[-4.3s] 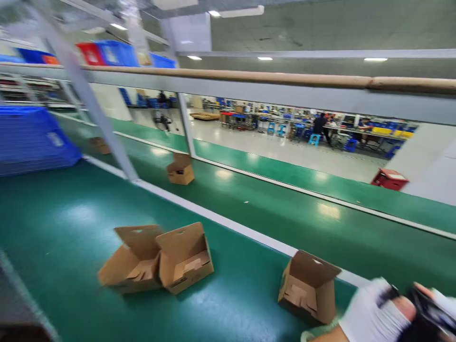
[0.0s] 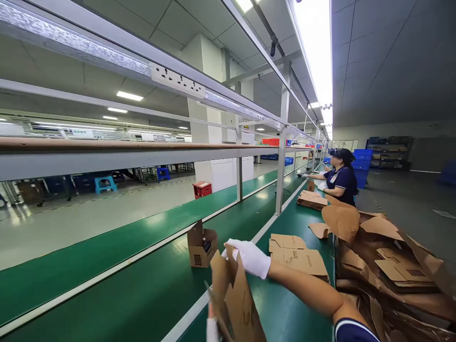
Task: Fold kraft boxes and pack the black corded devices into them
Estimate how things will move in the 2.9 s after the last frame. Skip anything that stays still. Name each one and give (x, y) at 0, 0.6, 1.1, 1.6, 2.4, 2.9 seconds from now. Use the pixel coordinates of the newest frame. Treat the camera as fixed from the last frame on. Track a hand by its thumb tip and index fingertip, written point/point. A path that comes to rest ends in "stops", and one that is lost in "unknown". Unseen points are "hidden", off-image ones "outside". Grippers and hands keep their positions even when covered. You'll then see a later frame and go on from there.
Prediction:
kraft cardboard box: (234, 299) (209, 306) (224, 315) (228, 329) outside outside
right hand: (230, 252)/(224, 256) (215, 305)/(216, 275) outside/(225, 327) (225, 305)/(214, 293) (222, 324)/(208, 313) outside

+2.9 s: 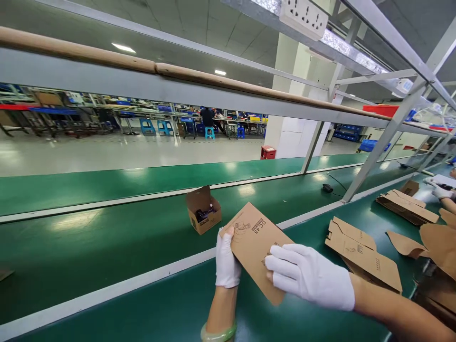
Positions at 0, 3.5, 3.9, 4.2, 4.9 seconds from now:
kraft cardboard box: (256, 247) (205, 279) stops
black corded device: hidden (275, 231) (260, 237) (231, 232) (249, 230)

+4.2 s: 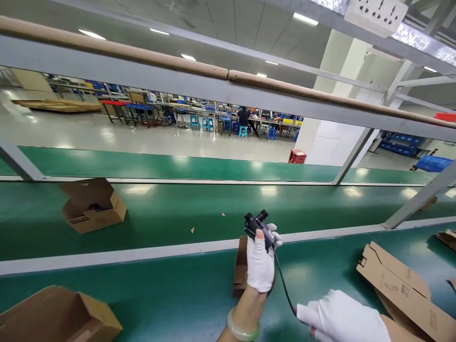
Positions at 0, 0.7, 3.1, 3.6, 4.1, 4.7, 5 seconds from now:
black corded device: (259, 230) (277, 232) (245, 213) stops
kraft cardboard box: hidden hidden (381, 270) (399, 286) (376, 284) (357, 279) (349, 275)
left hand: (260, 230)/(266, 226) (283, 244)/(274, 225) unknown
right hand: (323, 323)/(310, 322) (321, 255)/(309, 257) (283, 221)/(283, 218) (371, 251)/(375, 251) (357, 241)/(360, 234) (352, 241)/(345, 212) (363, 241)/(358, 222)

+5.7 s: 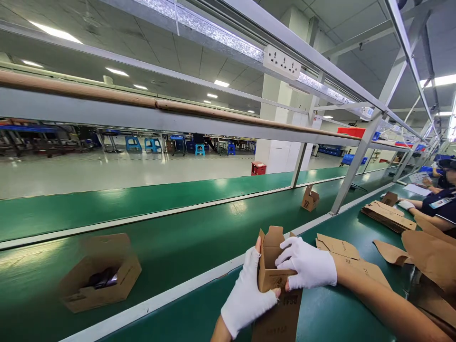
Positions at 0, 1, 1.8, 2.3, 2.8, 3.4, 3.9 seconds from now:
kraft cardboard box: (278, 276) (297, 287) (254, 269) (241, 254) (207, 246) (210, 215) (195, 281)
left hand: (276, 289)/(260, 241) (285, 299)/(276, 279) (231, 248)/(229, 245) (226, 244)/(228, 245) (196, 250)/(203, 245) (128, 282)/(127, 277) outside
right hand: (285, 293)/(280, 279) (297, 267)/(274, 250) (277, 314)/(267, 298) (269, 259)/(274, 268) (249, 228)/(242, 213) (246, 208)/(245, 205) (226, 237)/(227, 238)

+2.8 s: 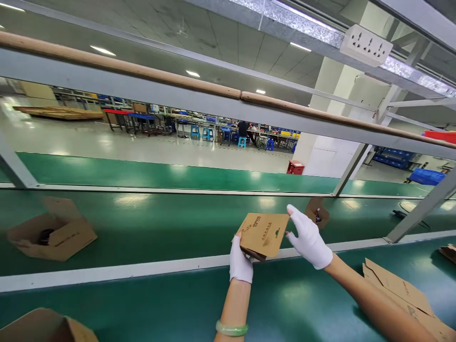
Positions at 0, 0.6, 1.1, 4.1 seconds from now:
kraft cardboard box: (262, 236) (265, 206) (254, 265) hidden
left hand: (240, 233)/(245, 230) (194, 242)/(192, 237) (122, 292)/(134, 275) unknown
right hand: (293, 228)/(289, 211) (289, 207)/(288, 203) (266, 230)/(265, 230) unknown

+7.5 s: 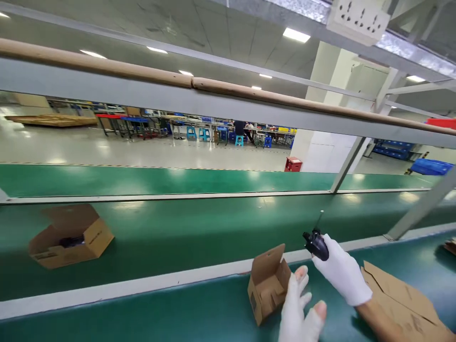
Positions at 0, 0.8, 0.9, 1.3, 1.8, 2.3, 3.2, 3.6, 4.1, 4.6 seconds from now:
kraft cardboard box: (269, 283) (269, 283) (269, 283) (269, 283) (269, 283) (269, 283) (269, 283) (269, 283) (260, 266) (252, 233)
black corded device: (316, 245) (322, 308) (343, 337) (271, 275) (291, 291) (281, 279) (295, 279) (284, 274) (273, 268) (273, 268)
left hand: (316, 292)/(304, 269) (349, 341)/(329, 297) outside/(352, 327) (255, 266)/(266, 262) (272, 282)/(285, 279) (269, 289)/(268, 277) (276, 290)/(275, 272) (201, 305)/(220, 276) (174, 308)/(204, 281) (180, 291)/(201, 277)
right hand: (318, 252)/(320, 242) outside (377, 319)/(363, 318) outside outside (341, 338)/outside (295, 295)/(286, 281) (277, 285)/(268, 278) (283, 271)/(284, 269) (303, 235)/(304, 230)

